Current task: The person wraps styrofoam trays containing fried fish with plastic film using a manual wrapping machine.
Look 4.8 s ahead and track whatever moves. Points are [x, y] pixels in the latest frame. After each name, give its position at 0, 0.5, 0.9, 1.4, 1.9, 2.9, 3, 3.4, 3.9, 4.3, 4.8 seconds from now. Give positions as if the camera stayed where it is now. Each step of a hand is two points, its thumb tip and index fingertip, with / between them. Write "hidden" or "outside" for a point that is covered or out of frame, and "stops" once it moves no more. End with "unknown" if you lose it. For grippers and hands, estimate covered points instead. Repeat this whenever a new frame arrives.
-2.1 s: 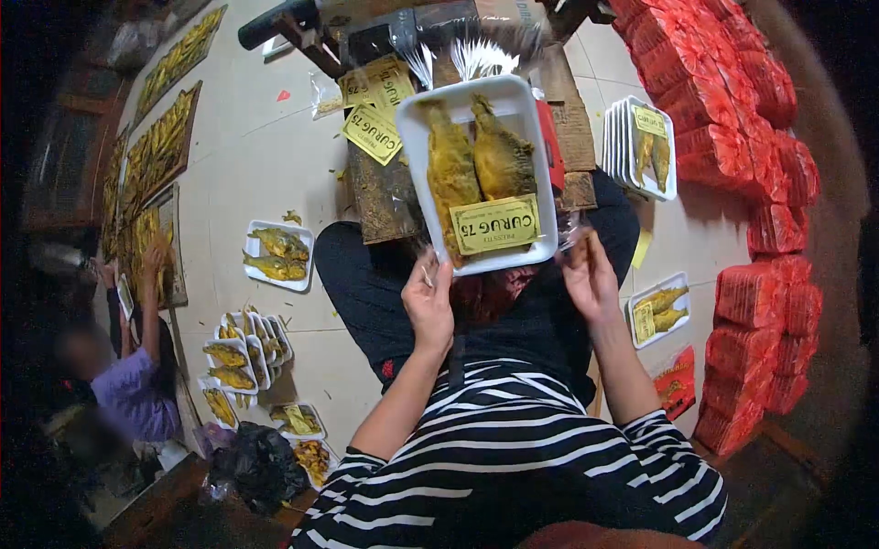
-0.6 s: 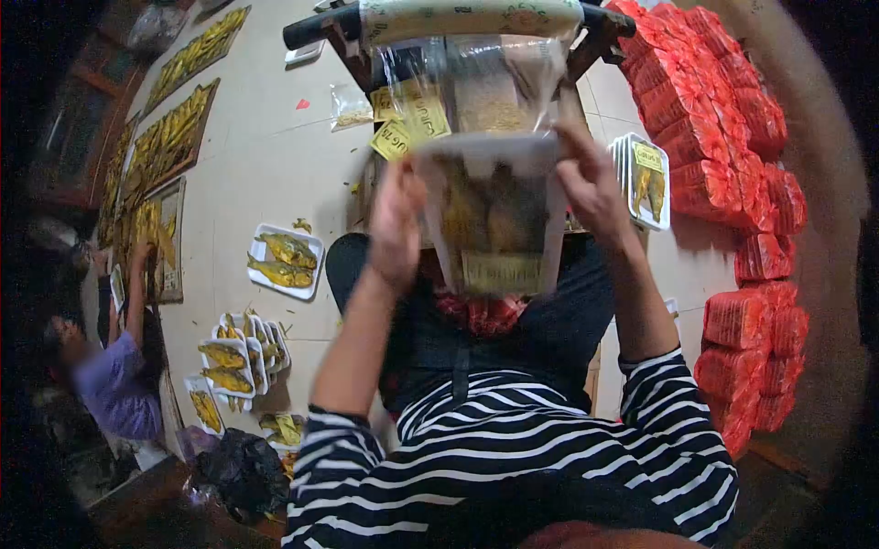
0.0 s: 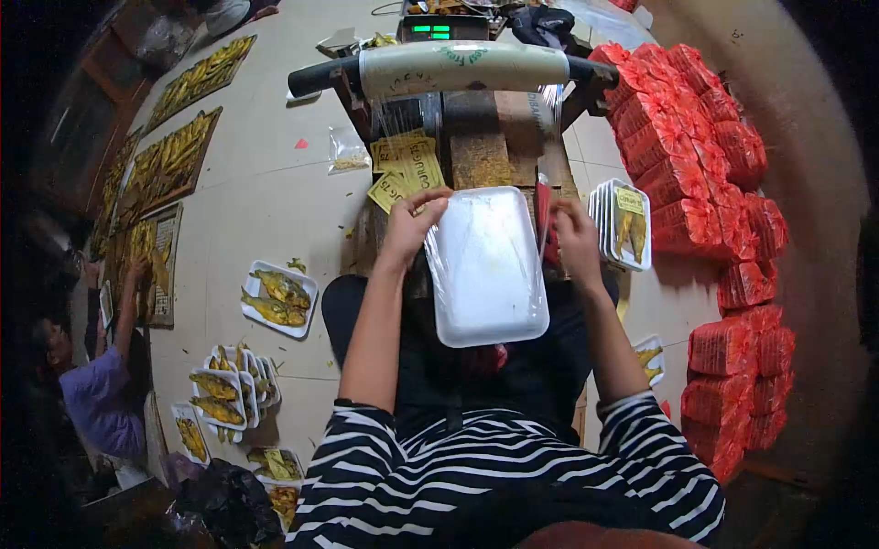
white foam tray with two fried fish: [485, 266] [485, 262] [485, 257] [487, 264] [605, 275] [629, 373] [631, 380] [639, 369] [651, 360] stops
white foam tray with two fried fish: [279, 299] [279, 299] [279, 299] [279, 299] [279, 299] [279, 299] [279, 299] [279, 299] [279, 299] [280, 299] [272, 265]
red utility knife: [544, 220] [463, 175] [596, 205] [570, 215] [548, 223] stops
yellow paper label: [391, 194] [391, 194] [391, 194] [391, 194] [391, 194] [391, 194] [391, 194] [391, 194] [391, 194] [391, 194] [416, 187]
left hand: [445, 201]/[448, 196] [426, 202]/[433, 207] [410, 217]/[415, 220] [437, 218]/[429, 211] [644, 318]/[648, 265] [619, 340]/[623, 325] [615, 340]/[619, 326] [597, 294]/[589, 279] [274, 317]/[280, 313] [292, 331]/[297, 323] [288, 316]/[288, 313]
right hand: [556, 215]/[552, 205] [485, 183]/[460, 163] [605, 216]/[590, 201] [488, 219]/[490, 209] [575, 327]/[607, 259] [651, 380]/[653, 371] [653, 389]/[654, 382] [663, 378]/[663, 374] [664, 286]/[675, 279] [415, 203]/[405, 181] [431, 191]/[421, 183]

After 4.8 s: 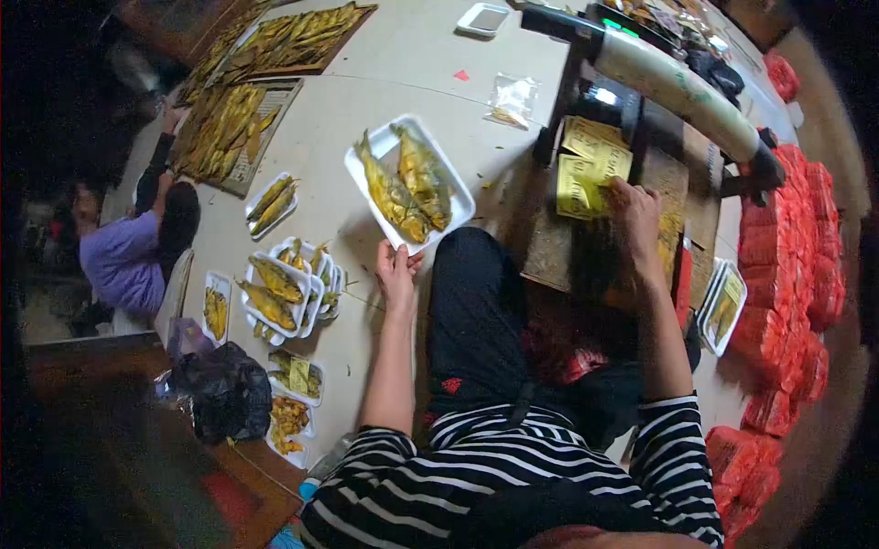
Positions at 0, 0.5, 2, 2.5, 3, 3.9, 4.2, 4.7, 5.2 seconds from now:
white foam tray with two fried fish: [409, 184] [652, 266] [646, 265] [646, 265] [646, 265] [625, 256] [618, 288] [603, 299] [602, 305]
red utility knife: [684, 281] hidden [724, 251] [733, 291] [722, 275] [703, 248] stops
yellow paper label: [599, 185] [648, 304] [649, 299] [649, 299] [649, 299] [623, 293] [614, 331] [599, 340] [594, 348]
cardboard sheet with blue lettering: [700, 185] [700, 185] [700, 185] [704, 253] [693, 267] stops
left hand: [404, 244]/[403, 241] [605, 308]/[606, 304] [643, 83]/[645, 85] [645, 94]/[648, 94] [650, 86]/[654, 88] [598, 316]/[588, 322] [591, 354]/[592, 348] [552, 325]/[554, 321] [593, 344]/[579, 325]
right hand: [616, 199]/[611, 186] [659, 318]/[667, 266] [731, 274]/[735, 253] [744, 319]/[744, 297] [725, 166]/[720, 163] [669, 357]/[653, 348] [634, 359]/[627, 341] [633, 374]/[620, 359] [630, 364]/[666, 343]

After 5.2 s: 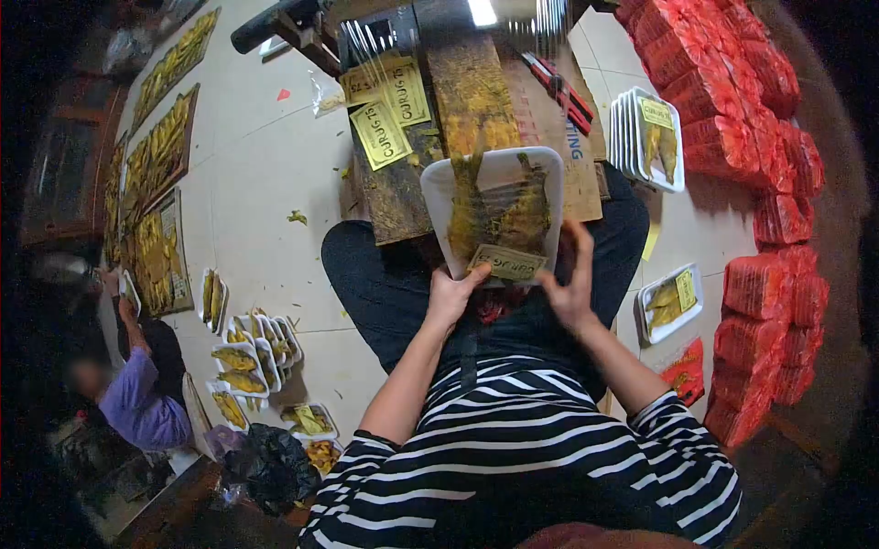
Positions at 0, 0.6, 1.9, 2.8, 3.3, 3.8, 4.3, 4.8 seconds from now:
white foam tray with two fried fish: [494, 217] [478, 195] [485, 185] [515, 185] [695, 175] [654, 138] [665, 130] [688, 134]
red utility knife: [559, 92] hidden [609, 110] [559, 134] stops
yellow paper label: [505, 265] hidden hidden hidden [703, 203] [666, 160] [675, 154] [693, 161]
left hand: [490, 266]/[474, 252] [387, 62]/[416, 127] [383, 151]/[391, 154] [514, 165]/[494, 111] [682, 221]/[688, 200] [642, 138]/[627, 132] [648, 127]/[640, 121] [628, 105]/[625, 127]
right hand: [537, 267]/[569, 221] [588, 273]/[562, 251] [622, 121]/[598, 104] [583, 118]/[567, 99] [730, 192]/[721, 182] [686, 146]/[686, 147] [699, 143]/[693, 146] [720, 159]/[718, 155]

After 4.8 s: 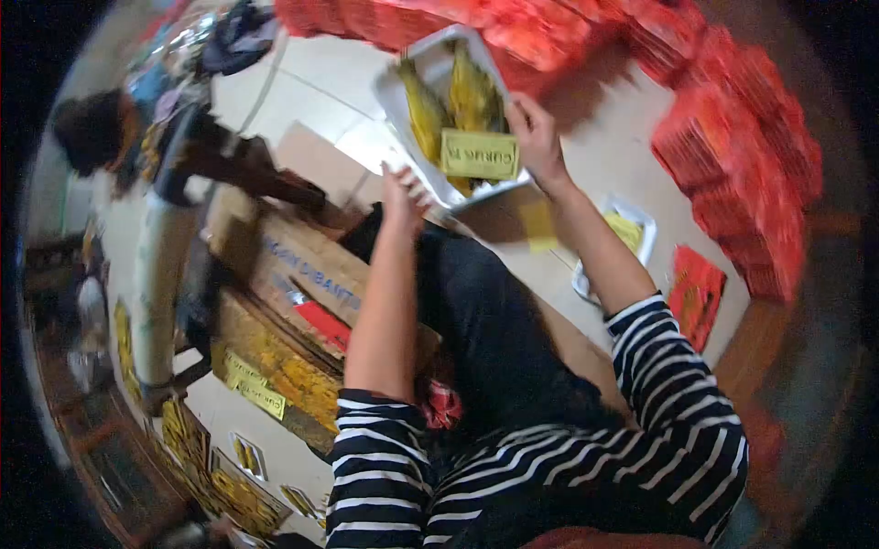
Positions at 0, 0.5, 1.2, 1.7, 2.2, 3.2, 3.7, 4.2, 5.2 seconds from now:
white foam tray with two fried fish: [455, 118] [631, 256] [625, 253] [618, 257] stops
white foam tray with two fried fish: [341, 541] [341, 541] [341, 541] [341, 541] [341, 541] [334, 543] [288, 424] [301, 389] [301, 389]
yellow paper label: [479, 154] [627, 283] [622, 278] [613, 277] hidden hidden hidden hidden hidden
left hand: [381, 161]/[410, 167] [423, 160]/[393, 161] [418, 154]/[373, 148] [271, 370]/[216, 362] [328, 501]/[330, 497] [364, 543]/[364, 541] [321, 471]/[318, 459] [335, 483]/[320, 473] [309, 468]/[308, 465]
right hand: [509, 107]/[506, 99] [659, 270]/[654, 262] [650, 267]/[647, 258] [633, 235]/[662, 224] [344, 283]/[328, 251] [294, 256]/[288, 241] [314, 302]/[301, 279] [423, 197]/[418, 187] [414, 233]/[414, 239]

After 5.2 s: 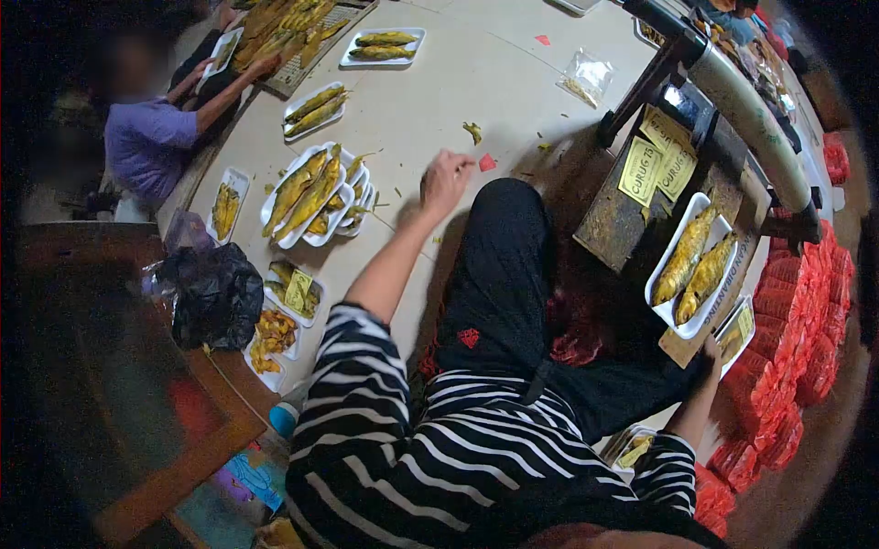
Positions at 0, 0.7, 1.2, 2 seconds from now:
small scrap of fried fish: [472, 132] [474, 130] [474, 131] [476, 151]
left hand: [471, 168]/[471, 165] [471, 119]/[472, 116] [473, 130]/[474, 119] [479, 151]/[472, 143]

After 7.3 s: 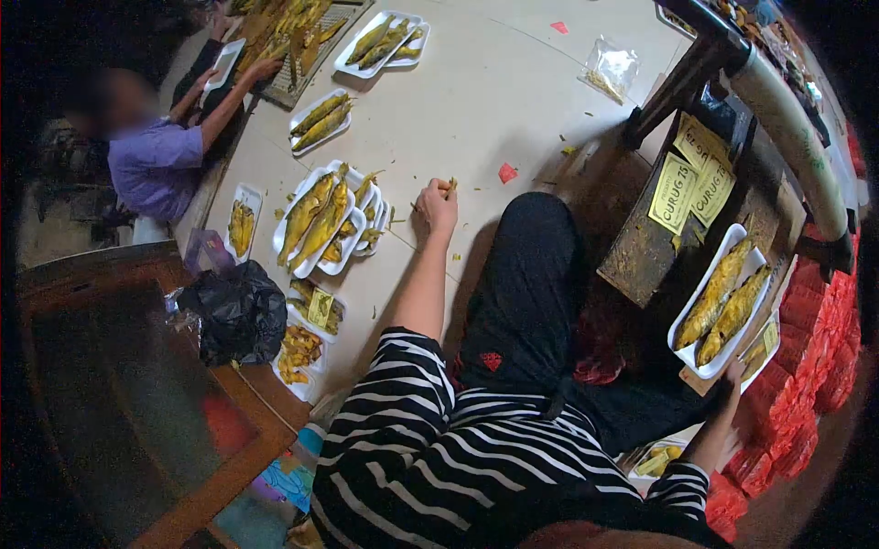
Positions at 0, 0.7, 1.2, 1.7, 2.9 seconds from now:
small scrap of fried fish: [450, 185] [422, 49] [416, 41] stops
left hand: [455, 191]/[446, 188] [423, 45]/[417, 49] [418, 45]/[414, 46] [409, 44]/[400, 51] [418, 40]/[415, 40]

